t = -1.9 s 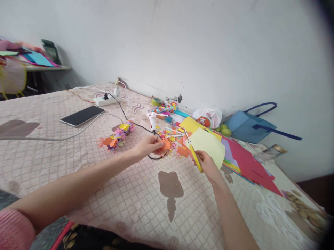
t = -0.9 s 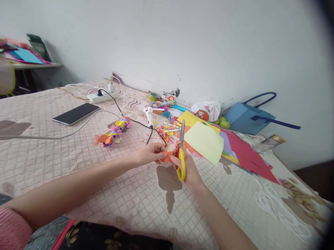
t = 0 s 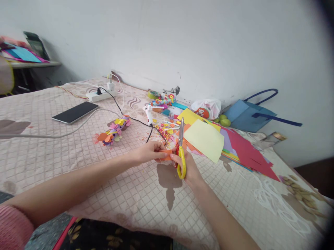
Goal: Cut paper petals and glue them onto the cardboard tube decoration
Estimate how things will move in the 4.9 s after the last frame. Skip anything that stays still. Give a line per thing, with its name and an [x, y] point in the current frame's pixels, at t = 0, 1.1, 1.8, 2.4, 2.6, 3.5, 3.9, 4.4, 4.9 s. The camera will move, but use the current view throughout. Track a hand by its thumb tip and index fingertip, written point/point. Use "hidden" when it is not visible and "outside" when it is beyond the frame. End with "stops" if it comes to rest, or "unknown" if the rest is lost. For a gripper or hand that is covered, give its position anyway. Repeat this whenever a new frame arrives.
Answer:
scissors with red and yellow handles: [181, 151] [181, 151] [181, 151] [172, 159] [170, 159] [171, 159] [170, 159] [171, 158] [180, 152]
small orange paper piece: [166, 155] [166, 156] [168, 153] [156, 128] [156, 129] [157, 131] [156, 131] [157, 132] [158, 136]
left hand: [171, 156]/[166, 156] [171, 154]/[165, 155] [170, 153]/[165, 154] [158, 126]/[156, 128] [159, 127]/[156, 128] [160, 130]/[157, 131] [160, 130]/[157, 131] [161, 132]/[158, 134] [162, 134]/[159, 136]
right hand: [170, 154]/[173, 153] [170, 154]/[174, 154] [170, 153]/[173, 153] [165, 158]/[164, 163] [164, 159]/[164, 163] [164, 158]/[166, 165] [163, 159]/[168, 166] [164, 157]/[169, 167] unknown

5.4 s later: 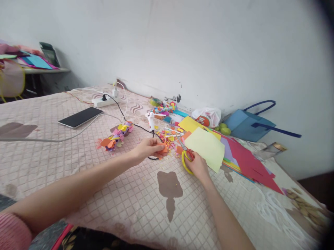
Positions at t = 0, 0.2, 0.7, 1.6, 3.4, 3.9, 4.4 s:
scissors with red and yellow handles: [186, 156] [185, 155] [191, 159] [195, 163] stops
small orange paper piece: [163, 149] [163, 150] [164, 152] [163, 161] [164, 163] [165, 163] hidden
long white string: [263, 205] [263, 205] [263, 205] [274, 213] hidden hidden [235, 177]
left hand: [168, 147]/[164, 149] [169, 148]/[164, 149] [169, 152]/[165, 153] [166, 150]/[167, 145] [165, 167]/[166, 170] [162, 169]/[164, 172] [170, 168]/[172, 171]
right hand: [185, 156]/[189, 155] [185, 157]/[189, 154] [194, 152]/[192, 151] [260, 204]/[266, 209] unknown

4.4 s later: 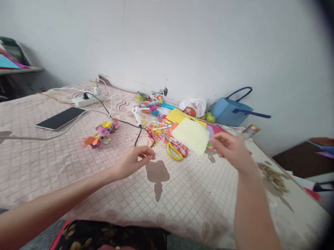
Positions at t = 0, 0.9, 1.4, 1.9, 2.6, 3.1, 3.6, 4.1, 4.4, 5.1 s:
scissors with red and yellow handles: [175, 147] [175, 147] [175, 147] [175, 147] [175, 147] [175, 147] [175, 147] [173, 147] [174, 147] [190, 158]
long white string: [201, 154] [198, 150] [179, 143] [178, 142] [157, 137] [171, 143] [172, 138] [154, 136] [153, 133] [160, 133]
left hand: [153, 157]/[156, 159] [166, 149]/[168, 150] [175, 137]/[175, 138] [153, 129]/[150, 133] [154, 132]/[150, 137] [169, 137]/[169, 139] [163, 129]/[164, 130] [157, 125]/[161, 125] [157, 121]/[159, 121] [165, 118]/[169, 121]
right hand: [208, 142]/[207, 143] [197, 143]/[197, 144] [178, 137]/[180, 133] [199, 136]/[200, 139] [163, 139]/[162, 139] [172, 137]/[171, 139] [182, 137]/[182, 138] [176, 152]/[179, 149] [180, 154]/[181, 148] [191, 162]/[182, 163]

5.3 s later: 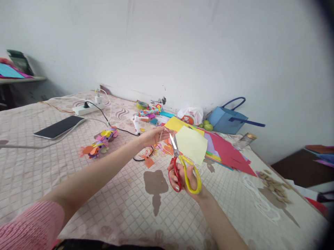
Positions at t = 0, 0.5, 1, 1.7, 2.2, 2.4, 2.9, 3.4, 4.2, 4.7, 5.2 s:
scissors with red and yellow handles: [182, 167] [180, 163] [179, 162] [182, 138] [205, 141] [191, 143] [183, 141] [177, 128] [174, 127] [165, 127] [168, 138]
long white string: [159, 142] [160, 144] [161, 143] [168, 147] [194, 163] [193, 165] [192, 164] [189, 161] [198, 157] [210, 158] [215, 160]
short white string piece: hidden hidden hidden [157, 143] [160, 142] [161, 141] [163, 139] [164, 138] [160, 137] [154, 138] [157, 145]
left hand: [165, 128]/[169, 131] [167, 130]/[168, 131] [170, 139]/[167, 141] [170, 136]/[169, 139] [172, 138]/[169, 141] [185, 144]/[181, 147] [185, 140]/[181, 143] [178, 125]/[173, 129] [172, 122]/[165, 126] [166, 122]/[160, 127] [171, 135]/[168, 140]
right hand: [193, 166]/[175, 171] [191, 160]/[170, 168] [190, 157]/[173, 169] [174, 145]/[178, 143] [198, 143]/[201, 144] [187, 148]/[191, 148] [196, 143]/[194, 144] [188, 160]/[190, 155] [192, 145]/[190, 139] [205, 143]/[205, 145] [168, 138]/[169, 138]

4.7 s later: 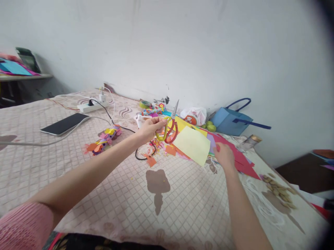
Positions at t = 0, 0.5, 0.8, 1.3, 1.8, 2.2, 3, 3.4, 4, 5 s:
scissors with red and yellow handles: [169, 126] [171, 138] [184, 145] [186, 151] stops
small orange paper piece: [151, 162] [151, 162] [151, 162] [150, 160] [154, 157] [156, 157] [156, 156] [157, 153] [156, 148] [154, 150]
short white string piece: [158, 138] [161, 145] [151, 145] [146, 147] [149, 150] [150, 151] [152, 149] [153, 151] [154, 155] [154, 157]
left hand: [170, 122]/[164, 126] [175, 135]/[171, 140] [155, 139]/[153, 142] [149, 145]/[146, 147] [150, 149]/[148, 151] [150, 154]/[149, 155] [155, 151]/[152, 152] [156, 151]/[153, 152] [158, 152]/[157, 151] [157, 150]/[154, 153]
right hand: [209, 144]/[208, 146] [171, 137]/[172, 138] [183, 148]/[187, 146] [155, 163]/[157, 162] [161, 155]/[159, 155] [161, 158]/[162, 157] [161, 155]/[163, 157] [160, 154]/[163, 156] [161, 149]/[163, 151] [160, 149]/[161, 150]

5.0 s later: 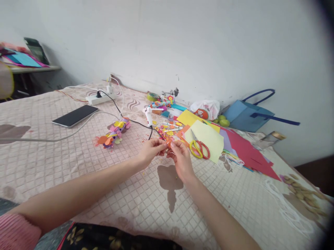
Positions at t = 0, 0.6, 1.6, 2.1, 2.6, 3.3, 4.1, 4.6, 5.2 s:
small orange paper piece: [170, 145] [170, 147] [170, 148] [170, 149] [159, 143] [145, 143] [140, 136] [142, 141] [143, 143]
short white string piece: [166, 152] [166, 154] [165, 157] [165, 157] [150, 151] [136, 153] [131, 148] [133, 153] [133, 153]
white hot glue gun: [149, 115] [149, 115] [149, 115] [149, 115] [149, 115] [147, 114] [164, 108] [161, 125] [156, 147]
left hand: [170, 145]/[166, 148] [170, 149]/[168, 151] [169, 150]/[167, 152] [169, 150]/[166, 152] [158, 144]/[154, 146] [142, 144]/[139, 146] [138, 139]/[135, 142] [141, 142]/[139, 145] [142, 143]/[140, 145]
right hand: [173, 144]/[173, 145] [170, 146]/[171, 148] [169, 147]/[170, 148] [170, 147]/[170, 149] [175, 135]/[173, 138] [149, 119]/[152, 119] [162, 114]/[163, 122] unknown

